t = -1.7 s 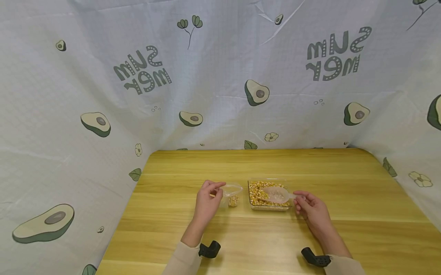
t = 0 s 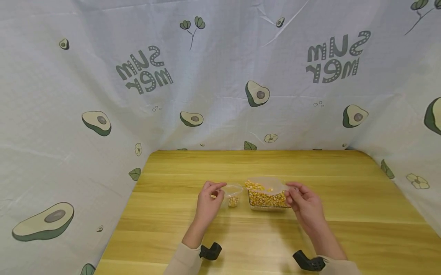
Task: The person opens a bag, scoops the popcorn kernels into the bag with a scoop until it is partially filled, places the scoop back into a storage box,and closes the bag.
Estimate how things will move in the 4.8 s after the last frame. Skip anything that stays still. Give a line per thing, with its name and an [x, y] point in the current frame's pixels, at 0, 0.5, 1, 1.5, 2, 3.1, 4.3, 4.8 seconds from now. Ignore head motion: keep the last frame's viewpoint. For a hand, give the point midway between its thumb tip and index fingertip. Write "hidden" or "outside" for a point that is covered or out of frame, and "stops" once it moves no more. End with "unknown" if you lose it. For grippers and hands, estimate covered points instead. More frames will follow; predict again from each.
translucent plastic scoop: [267, 186] [251, 185] [246, 186] [245, 185] [245, 184] [250, 184] [287, 188] [291, 191]
right hand: [297, 188] [280, 185] [275, 183] [274, 181] [273, 180] [278, 178] [318, 189] [317, 190]

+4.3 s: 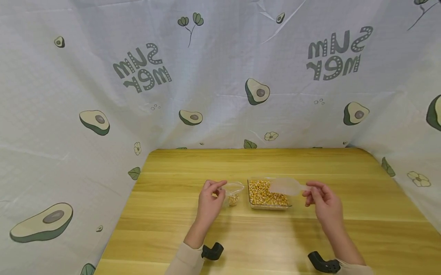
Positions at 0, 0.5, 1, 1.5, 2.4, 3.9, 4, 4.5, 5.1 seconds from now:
translucent plastic scoop: [287, 187] [291, 190] [284, 192] [279, 192] [278, 192] [276, 189] [276, 189] [274, 187] [261, 185]
right hand: [318, 187] [317, 189] [308, 189] [305, 192] [304, 193] [307, 192] [307, 193] [306, 189] [291, 184]

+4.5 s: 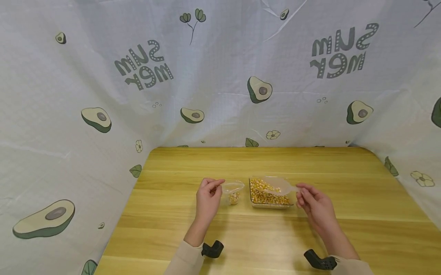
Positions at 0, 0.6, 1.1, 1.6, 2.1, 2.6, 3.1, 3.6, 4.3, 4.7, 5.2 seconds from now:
translucent plastic scoop: [276, 186] [263, 184] [249, 183] [245, 183] [245, 182] [246, 182] [249, 181] [254, 181] [277, 185] [280, 189] [280, 191]
left hand: [231, 185] [231, 184] [232, 184] [232, 184] [231, 184] [231, 183] [231, 183] [231, 184] [232, 184] [236, 185] [244, 181]
right hand: [308, 189] [293, 183] [280, 180] [277, 178] [276, 177] [276, 177] [277, 176] [285, 177] [308, 184] [310, 188] [309, 190]

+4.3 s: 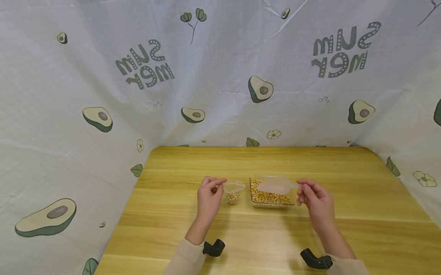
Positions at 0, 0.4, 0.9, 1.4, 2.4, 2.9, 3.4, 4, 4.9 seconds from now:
translucent plastic scoop: [278, 185] [281, 189] [280, 190] [279, 191] [282, 191] [288, 192] [285, 193] [281, 192] [280, 192]
left hand: [233, 184] [237, 185] [245, 180] [242, 177] [231, 181] stops
right hand: [309, 184] [311, 188] [310, 190] [308, 191] [312, 193] [319, 190] [312, 190] [306, 193] [309, 193]

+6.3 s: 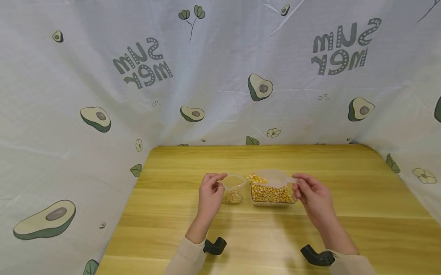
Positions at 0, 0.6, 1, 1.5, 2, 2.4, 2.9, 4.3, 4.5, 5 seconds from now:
translucent plastic scoop: [271, 179] [254, 176] [247, 176] [247, 177] [248, 177] [249, 178] [257, 180] [285, 187] [283, 188] [280, 189]
right hand: [304, 179] [285, 174] [278, 172] [277, 171] [278, 172] [280, 174] [290, 178] [316, 186] [313, 186] [308, 189]

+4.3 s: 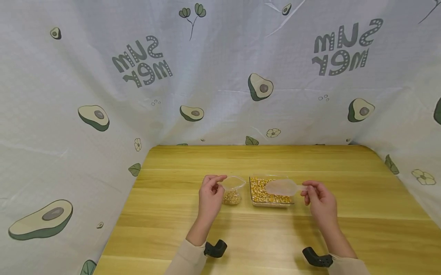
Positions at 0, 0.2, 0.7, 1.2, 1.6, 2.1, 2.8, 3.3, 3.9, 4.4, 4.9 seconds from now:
translucent plastic scoop: [285, 187] [283, 189] [280, 190] [277, 190] [276, 189] [276, 189] [281, 185] [275, 181] [262, 180] [256, 179] [251, 179]
right hand: [316, 186] [313, 187] [307, 190] [306, 190] [307, 190] [307, 191] [315, 187] [307, 182] [293, 179] [288, 177] [282, 176]

